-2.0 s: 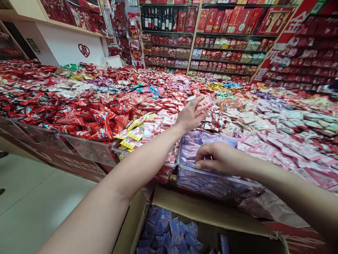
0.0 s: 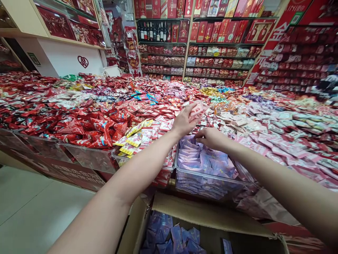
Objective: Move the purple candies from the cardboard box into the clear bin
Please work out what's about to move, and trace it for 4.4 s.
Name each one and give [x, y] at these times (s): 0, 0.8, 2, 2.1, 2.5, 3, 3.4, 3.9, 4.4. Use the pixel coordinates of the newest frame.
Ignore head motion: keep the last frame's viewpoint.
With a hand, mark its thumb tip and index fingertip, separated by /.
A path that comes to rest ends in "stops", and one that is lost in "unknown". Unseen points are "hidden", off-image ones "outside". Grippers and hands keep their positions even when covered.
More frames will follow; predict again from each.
pink candy packets: [198, 110] [198, 109] [190, 106] [190, 105] [190, 106] stops
purple candy packet: hidden hidden [201, 130] [197, 131] [190, 136] [187, 137] stops
left hand: [199, 118]/[199, 104] [199, 119]/[199, 103] [194, 112]/[190, 98] [193, 112]/[189, 98] [194, 112]/[191, 99] stops
right hand: [197, 142]/[193, 140] [194, 142]/[195, 145] [202, 130]/[202, 128] [197, 130]/[195, 128] [193, 139]/[190, 137] [189, 139]/[186, 139] [196, 144]/[196, 145] [194, 141]/[190, 142] [196, 134]/[190, 134]

